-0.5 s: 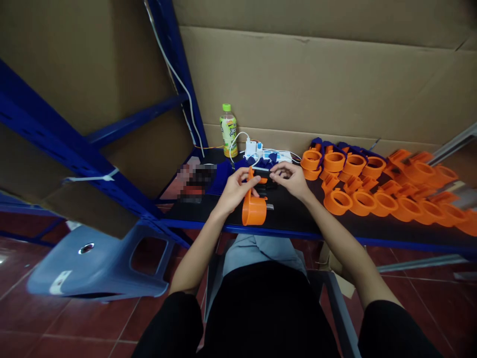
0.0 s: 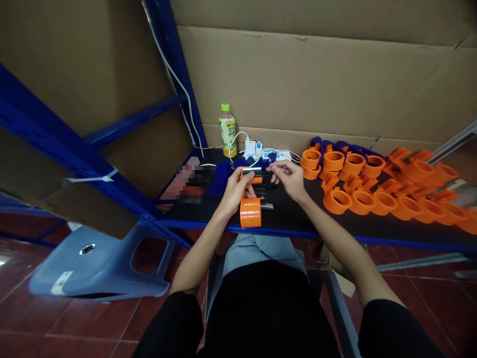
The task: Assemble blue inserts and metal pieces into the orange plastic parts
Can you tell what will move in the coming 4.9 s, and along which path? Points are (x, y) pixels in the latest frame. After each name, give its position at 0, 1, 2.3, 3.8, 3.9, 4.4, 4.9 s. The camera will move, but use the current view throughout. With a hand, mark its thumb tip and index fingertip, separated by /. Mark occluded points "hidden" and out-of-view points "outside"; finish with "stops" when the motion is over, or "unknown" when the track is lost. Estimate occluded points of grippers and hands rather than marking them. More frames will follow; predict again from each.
orange plastic tape dispenser body: (250, 202) (245, 202) (250, 198) (227, 185) (227, 184) (214, 180) (226, 180)
black roller piece: (253, 171) (241, 169) (240, 168) hidden hidden hidden hidden
small blue end cap: hidden hidden (250, 163) (207, 154) (207, 154) (190, 150) (200, 153)
left hand: (256, 173)/(251, 174) (250, 168)/(249, 172) (246, 166)/(242, 171) (203, 153)/(216, 157) (203, 153)/(217, 157) (181, 146)/(212, 154) (198, 150)/(219, 152)
right hand: (272, 166)/(269, 166) (280, 160)/(269, 155) (256, 173)/(248, 166) (229, 160)/(235, 156) (231, 160)/(237, 155) (218, 165)/(228, 167) (223, 166)/(226, 169)

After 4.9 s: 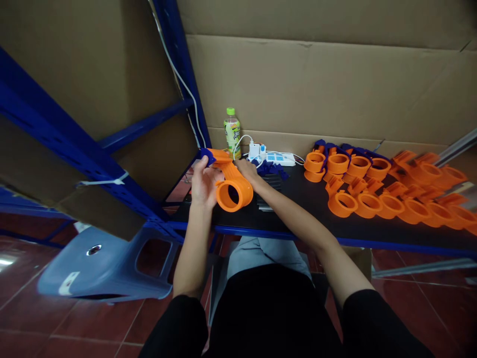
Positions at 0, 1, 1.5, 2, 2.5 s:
orange plastic tape dispenser body: (233, 183) (251, 185) stops
small blue end cap: (207, 156) (226, 164) (230, 165) (234, 179) (237, 183)
blue plastic cover: hidden (250, 164) (255, 167) (259, 174) (260, 177)
left hand: (206, 153)/(225, 155) (233, 163)/(238, 162) (237, 164)/(240, 162) (248, 178)/(236, 158) (251, 188)/(240, 158)
right hand: (228, 169)/(231, 172) (248, 173)/(250, 164) (250, 176)/(251, 164) (254, 171)/(253, 163) (254, 171)/(255, 168)

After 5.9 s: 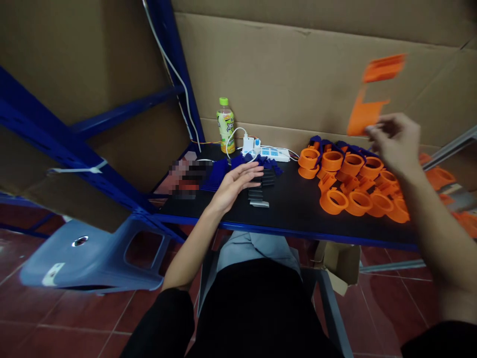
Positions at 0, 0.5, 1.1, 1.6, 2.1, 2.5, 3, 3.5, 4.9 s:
orange plastic tape dispenser body: (370, 99) (230, 169) (231, 179) (232, 184) (236, 187) (236, 191) (239, 192) (238, 192) (245, 202)
thin metal blade: (259, 204) (259, 204) (259, 204) (256, 204) (260, 154) (262, 163) (265, 168) (265, 168) (271, 174)
left hand: (255, 173)/(259, 165) (223, 153)/(229, 150) (220, 149)/(237, 157) (229, 154)/(245, 165) (235, 160)/(250, 169) (239, 161)/(253, 174) (244, 167)/(253, 170) (243, 165)/(252, 174) (255, 176)/(257, 180)
right hand: (366, 130)/(372, 123) (259, 174)/(260, 179) (263, 205)/(266, 207) (265, 202)/(264, 204) (267, 159)/(268, 156) (268, 166)/(271, 164) (271, 169)/(274, 169) (272, 172)/(276, 170) (280, 180)/(284, 179)

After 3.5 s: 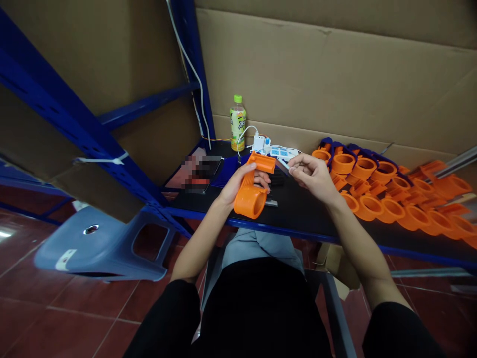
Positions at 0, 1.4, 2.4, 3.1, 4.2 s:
orange plastic tape dispenser body: (251, 189) (257, 200) (253, 195) stops
left hand: (257, 163)/(265, 173) (270, 174)/(269, 179) (258, 162)/(260, 188) (260, 168)/(258, 191) (262, 172)/(260, 191)
right hand: (287, 171)/(290, 169) (295, 179)/(298, 179) (287, 170)/(291, 172) stops

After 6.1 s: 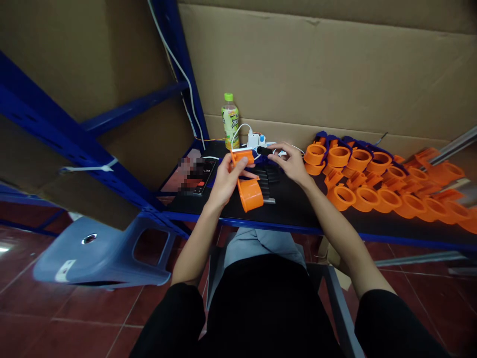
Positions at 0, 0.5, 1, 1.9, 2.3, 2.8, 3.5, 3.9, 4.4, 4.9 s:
orange plastic tape dispenser body: (248, 184) (253, 188) (241, 188) (239, 187) (249, 190) (247, 187) (252, 188) (257, 190) (262, 193) (261, 195)
black roller piece: (265, 151) (253, 159) (237, 154) (237, 155) (247, 158) (242, 156) (246, 158) (246, 158) (249, 159) (251, 160)
left hand: (249, 157)/(245, 157) (259, 164)/(250, 163) (241, 156)/(246, 159) (235, 153)/(248, 163) (249, 158)/(250, 160) (241, 154)/(249, 160) (244, 157)/(254, 160) (249, 158)/(253, 160) (252, 160)/(251, 162) (256, 161)/(254, 164)
right hand: (268, 156)/(266, 149) (258, 163)/(255, 155) (287, 157)/(277, 155) (289, 162)/(286, 159) (268, 165)/(265, 160) (260, 171)/(260, 152) (267, 164)/(259, 159) (263, 166)/(257, 161) (266, 167)/(259, 161) (264, 171)/(259, 165)

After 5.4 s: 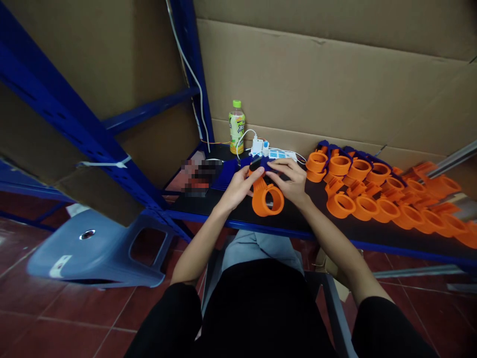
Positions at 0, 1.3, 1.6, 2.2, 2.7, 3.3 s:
orange plastic tape dispenser body: (265, 192) (246, 186) (248, 176) stops
small blue end cap: (266, 164) (233, 157) (226, 153) (223, 151) (228, 155) (239, 169)
blue plastic cover: hidden (252, 157) (249, 153) (247, 159) (250, 161) (258, 174)
left hand: (265, 168)/(264, 172) (238, 155)/(246, 160) (233, 150)/(238, 154) (229, 149)/(234, 150) (235, 153)/(237, 152) (252, 173)/(243, 151)
right hand: (268, 173)/(266, 167) (255, 165)/(254, 150) (258, 160)/(254, 151) (252, 170)/(254, 162) (253, 171)/(255, 164) (258, 166)/(257, 163)

